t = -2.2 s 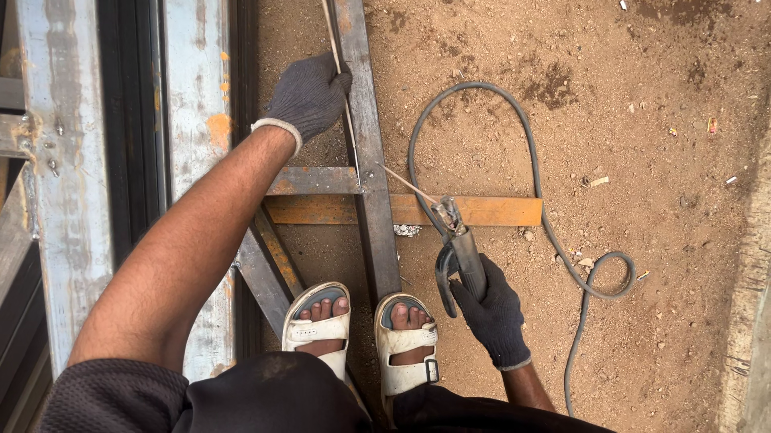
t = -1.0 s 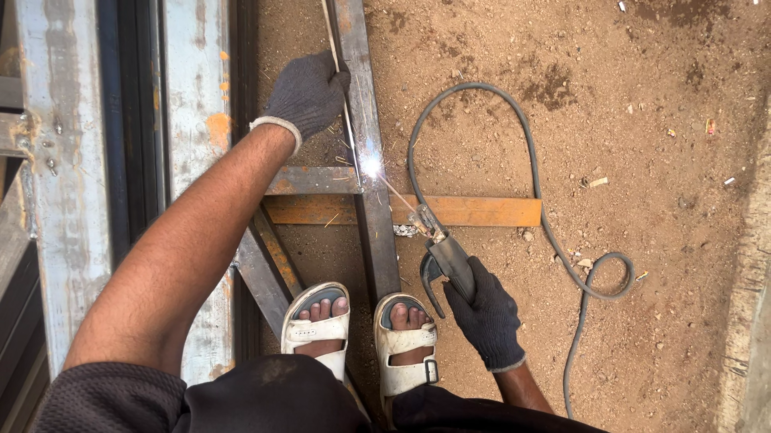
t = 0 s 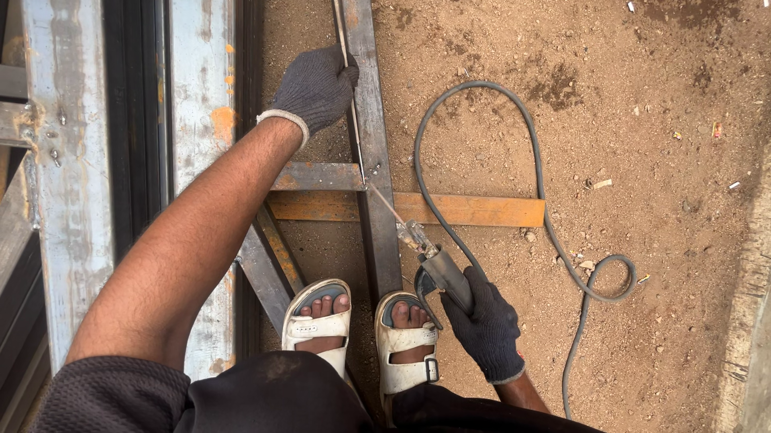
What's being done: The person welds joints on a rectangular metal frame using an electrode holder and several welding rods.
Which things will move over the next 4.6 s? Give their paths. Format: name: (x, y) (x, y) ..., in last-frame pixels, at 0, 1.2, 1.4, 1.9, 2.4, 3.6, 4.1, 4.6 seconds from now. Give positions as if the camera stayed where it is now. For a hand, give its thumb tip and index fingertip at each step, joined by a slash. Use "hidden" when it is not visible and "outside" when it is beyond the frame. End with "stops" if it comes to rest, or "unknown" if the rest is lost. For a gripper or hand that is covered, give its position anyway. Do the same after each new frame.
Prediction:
grey electrode holder with clamped electrode: (443, 269) (441, 270) (440, 270) (439, 270) (437, 270) (446, 260) (448, 254) (446, 253)
right hand: (444, 296)/(468, 270) (440, 297)/(463, 271) (441, 297)/(464, 271) (439, 297)/(463, 270) (437, 298)/(461, 270) (444, 289)/(470, 261) (445, 283)/(472, 254) (442, 283)/(470, 254)

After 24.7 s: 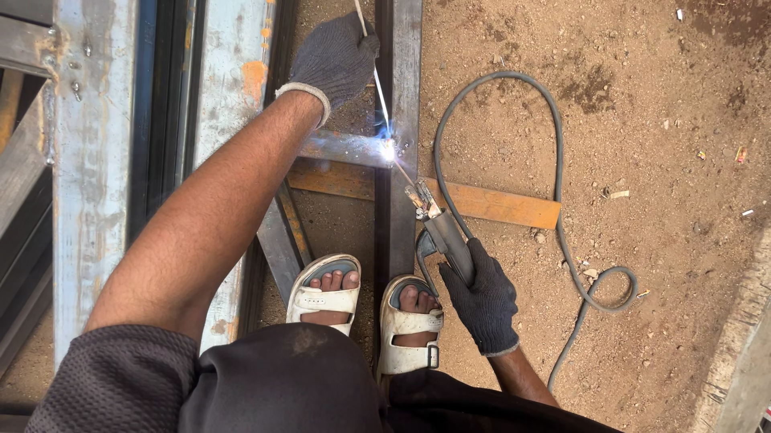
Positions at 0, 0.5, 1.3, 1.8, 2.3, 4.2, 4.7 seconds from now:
grey electrode holder with clamped electrode: (447, 235) (453, 230) (448, 225) (445, 217) (446, 222) (438, 199) (437, 197)
long thin welding rod: (370, 54) (368, 55) (369, 53) (369, 54) (369, 54) (361, 14) (361, 6)
left hand: (373, 37)/(365, 46) (372, 40)/(364, 41) (371, 37)/(364, 43) (371, 37)/(366, 42) (372, 36)/(364, 42) outside outside
right hand: (443, 268)/(473, 241) (447, 264)/(477, 240) (443, 258)/(474, 232) (437, 251)/(465, 227) (440, 254)/(471, 228) (427, 236)/(460, 213) (422, 235)/(447, 215)

